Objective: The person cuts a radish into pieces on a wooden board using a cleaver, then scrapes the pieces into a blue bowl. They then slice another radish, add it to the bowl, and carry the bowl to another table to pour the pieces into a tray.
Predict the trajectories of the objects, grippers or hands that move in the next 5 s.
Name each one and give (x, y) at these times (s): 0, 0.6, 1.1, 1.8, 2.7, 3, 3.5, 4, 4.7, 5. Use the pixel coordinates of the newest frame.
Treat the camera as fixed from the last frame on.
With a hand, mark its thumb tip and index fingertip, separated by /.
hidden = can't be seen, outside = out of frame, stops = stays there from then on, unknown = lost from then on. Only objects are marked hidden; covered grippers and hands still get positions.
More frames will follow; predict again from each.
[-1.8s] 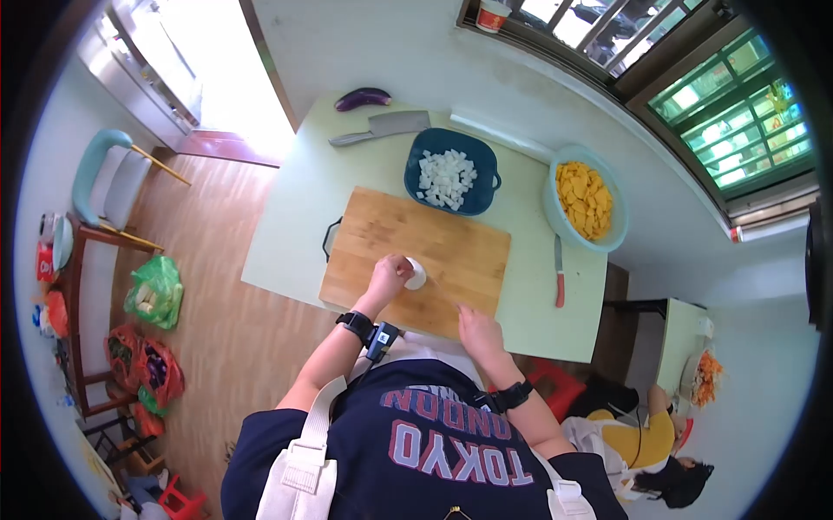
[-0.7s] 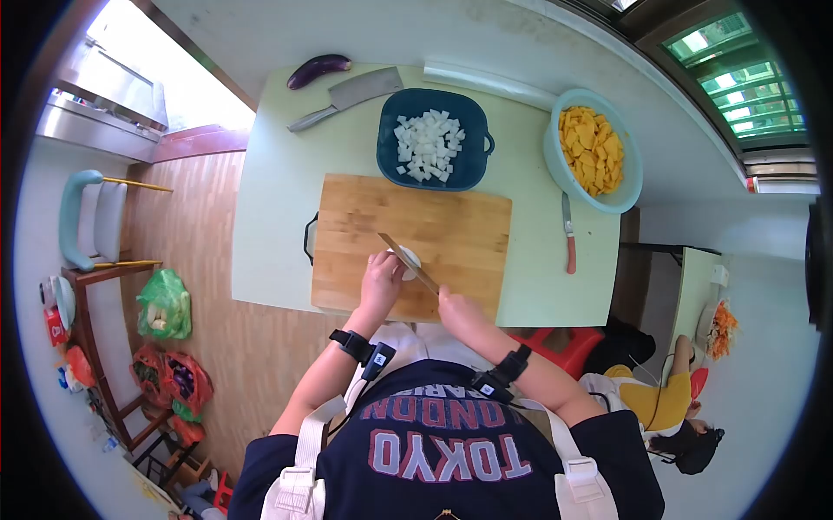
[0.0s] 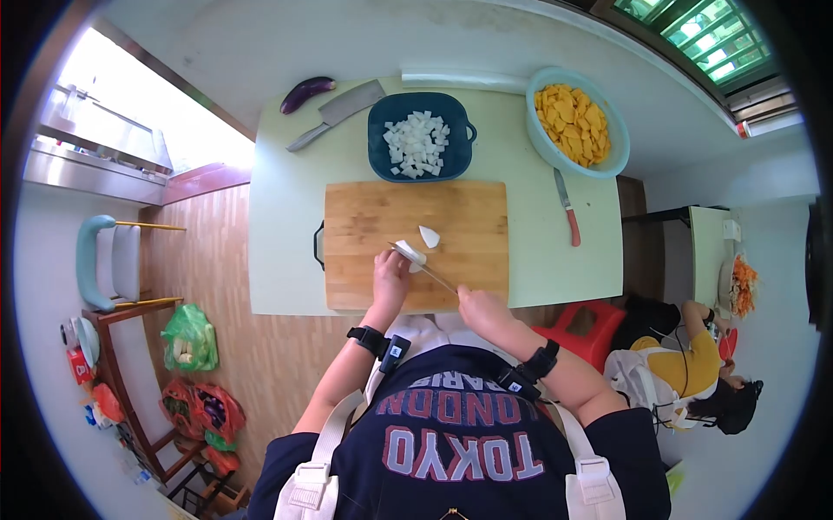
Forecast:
long kitchen knife: (428, 270) (422, 266) (406, 251) (431, 280) (401, 250) (411, 251) (421, 276) (420, 271) (406, 246) (427, 278)
right hand: (465, 303)/(467, 300) (457, 298)/(461, 295) (441, 279)/(443, 277) (455, 303)/(465, 302) (439, 282)/(441, 278) (438, 275)/(440, 269) (450, 301)/(459, 300) (452, 297)/(457, 293) (435, 271)/(433, 265) (448, 295)/(456, 292)

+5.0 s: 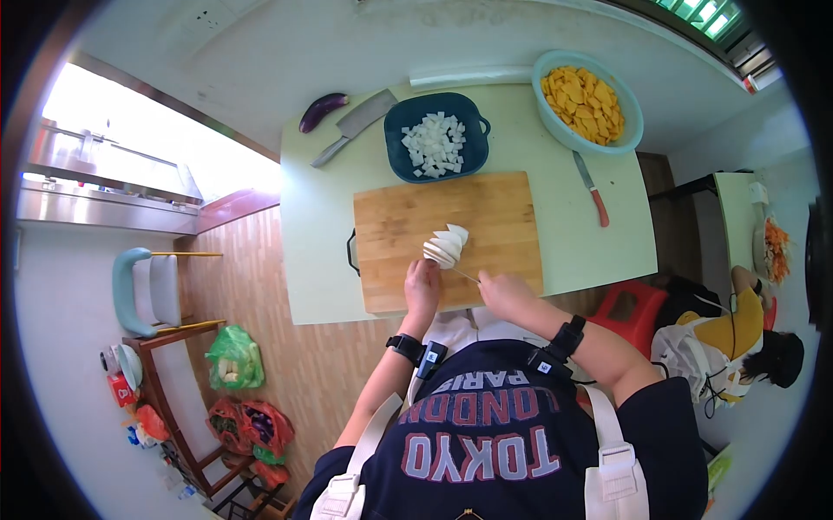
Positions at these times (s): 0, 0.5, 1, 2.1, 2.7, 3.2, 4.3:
long kitchen knife: (458, 272) (449, 269) (419, 253) (461, 266) (452, 271) (447, 273) (454, 246)
left hand: (434, 267)/(434, 265) (434, 266)/(432, 265) (433, 267)/(431, 266) (419, 268)/(412, 263) (420, 267)/(418, 268) (421, 268)/(417, 269) (426, 267)/(418, 254)
right hand: (481, 287)/(488, 283) (483, 291)/(487, 285) (459, 275)/(459, 270) (496, 288)/(499, 287) (485, 292)/(492, 292) (481, 295)/(489, 291) (488, 269)/(482, 261)

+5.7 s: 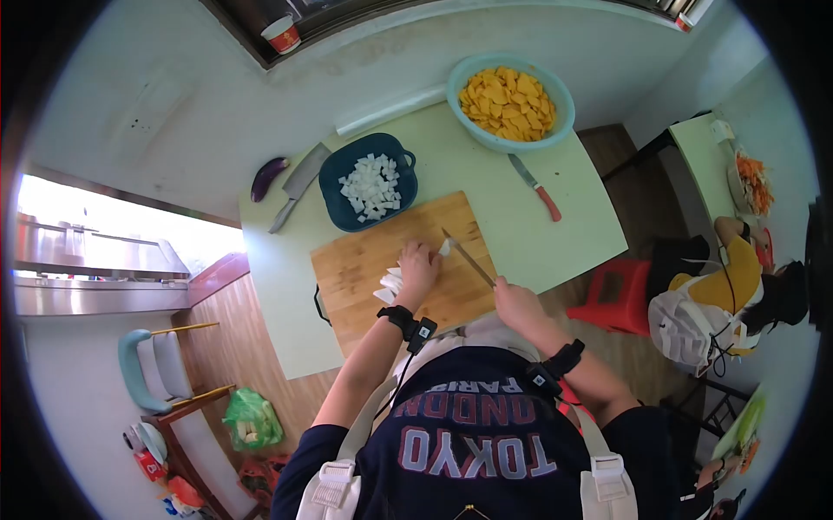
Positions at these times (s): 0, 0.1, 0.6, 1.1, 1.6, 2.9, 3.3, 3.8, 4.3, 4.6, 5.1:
long kitchen knife: (471, 260) (469, 265) (464, 266) (445, 262) (458, 271) (449, 280) (448, 276) (446, 254) (455, 284) stops
left hand: (438, 257)/(433, 252) (437, 257)/(432, 253) (435, 256)/(433, 253) (406, 279)/(411, 272) (414, 274)/(410, 266) (413, 268)/(411, 268) (413, 269)/(412, 267) (415, 270)/(414, 261) (418, 278)/(414, 275) (408, 275)/(403, 266) (328, 303)/(319, 296)
right hand: (499, 292)/(503, 289) (496, 295)/(499, 290) (492, 290)/(493, 284) (479, 284)/(484, 282) (490, 291)/(496, 290) (481, 297)/(482, 292) (482, 294)/(481, 288) (473, 274)/(479, 273) (489, 300)/(491, 297) stops

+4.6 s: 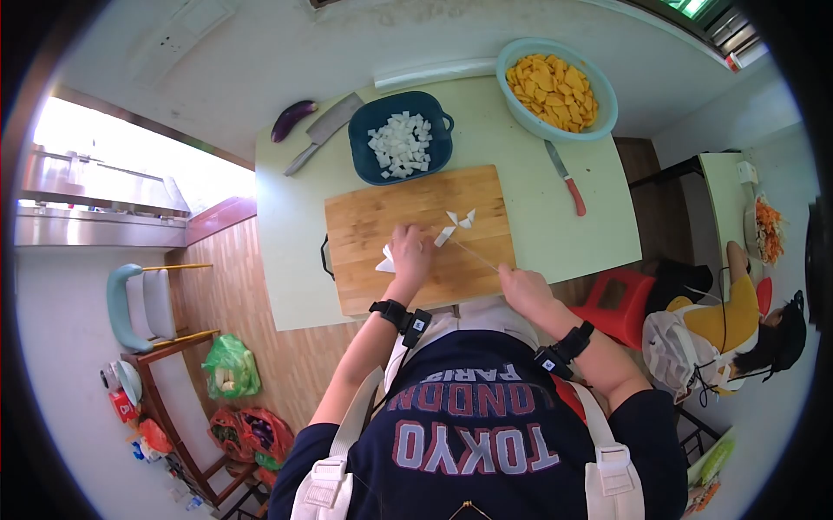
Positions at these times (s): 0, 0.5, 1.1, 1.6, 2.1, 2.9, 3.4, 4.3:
long kitchen knife: (475, 255) (476, 253) (466, 268) (481, 244) (474, 245) (446, 246) (446, 244) (437, 228)
white radish piece: (387, 259) (387, 259) (417, 253) (425, 241) (409, 230) (420, 232) (414, 224) (422, 237)
left hand: (427, 239)/(424, 229) (337, 255)/(329, 248) (412, 247)/(416, 235) (418, 238)/(416, 227) (417, 241)/(409, 228) (412, 231)/(410, 227) (411, 231)/(409, 228) (409, 232)/(414, 220)
right hand: (507, 280)/(509, 276) (504, 277)/(505, 272) (502, 291)/(510, 289) (509, 272)/(514, 272) (503, 272)/(509, 273) (472, 267)/(473, 262) (474, 266)/(475, 261) (469, 255)/(473, 253)

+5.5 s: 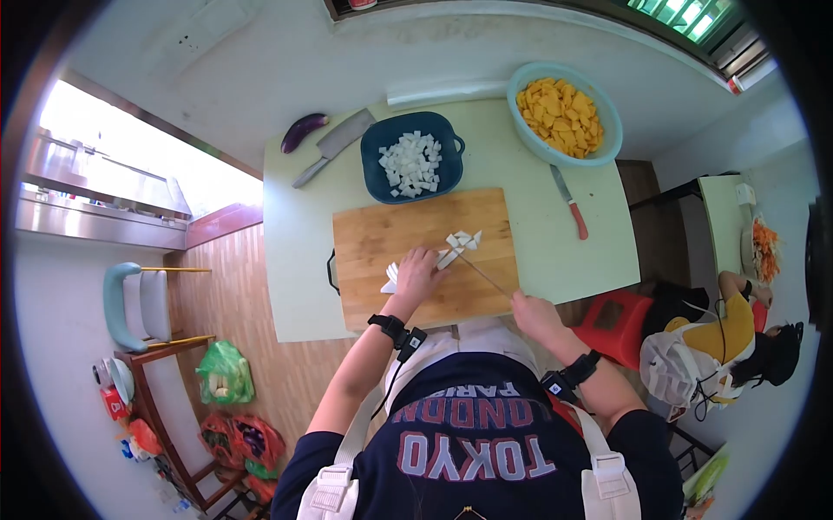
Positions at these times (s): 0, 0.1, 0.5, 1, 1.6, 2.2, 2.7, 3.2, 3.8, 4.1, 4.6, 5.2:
long kitchen knife: (483, 276) (485, 275) (478, 272) (478, 273) (476, 275) (476, 281) (466, 265) (485, 266) (467, 268) (458, 268) (442, 252) (459, 261)
white radish piece: (445, 260) (446, 259) (446, 261) (448, 260) (444, 263) (444, 261) (432, 272) (435, 252) (432, 252) (434, 250) (431, 253) (402, 285)
left hand: (446, 272)/(438, 257) (446, 273)/(438, 256) (441, 274)/(433, 260) (443, 272)/(439, 265) (438, 276)/(432, 267) (441, 272)/(436, 271) (432, 276)/(422, 267) (431, 262)/(426, 257) (430, 259)/(426, 255) (430, 258)/(428, 257) (415, 260)/(419, 254) (394, 291)/(401, 278)
right hand: (516, 304)/(521, 302) (512, 302)/(518, 301) (509, 303)/(513, 302) (509, 302)/(510, 296) (507, 303)/(512, 302) (508, 309)/(509, 304) (495, 293)/(500, 290) (511, 297)/(517, 296) (499, 296)/(503, 295) (485, 291)/(487, 289) (475, 280)/(479, 276) (489, 285)/(495, 284)

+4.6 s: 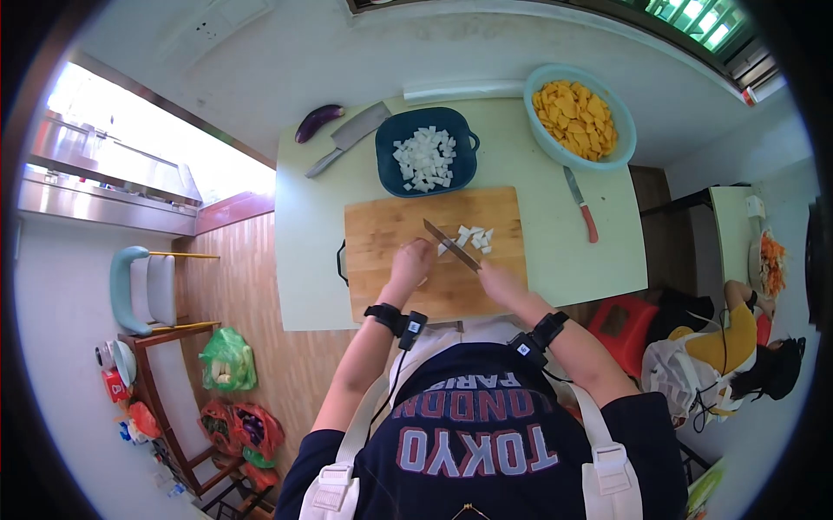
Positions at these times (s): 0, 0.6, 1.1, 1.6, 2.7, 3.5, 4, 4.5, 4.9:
long kitchen knife: (453, 247) (469, 257) (480, 257) (477, 263) (461, 261) (465, 237) (478, 267) (478, 262) (483, 275)
white radish piece: (441, 248) (411, 279) (413, 274) (441, 250) (443, 249) (446, 250) (444, 254) stops
left hand: (425, 254)/(429, 248) (403, 283)/(410, 271) (411, 271)/(412, 261) (430, 257)/(424, 249) (436, 249)/(435, 246) (436, 252)/(441, 237) (446, 266)/(437, 251) (441, 255)/(438, 244) (436, 253)/(430, 246)
right hand: (484, 276)/(488, 273) (498, 282)/(503, 282) (506, 285)/(512, 286) (505, 289)/(512, 289) (482, 282)/(483, 278) (485, 269)/(491, 270) (502, 295)/(508, 294) (508, 294)/(512, 293) (520, 300)/(522, 298)

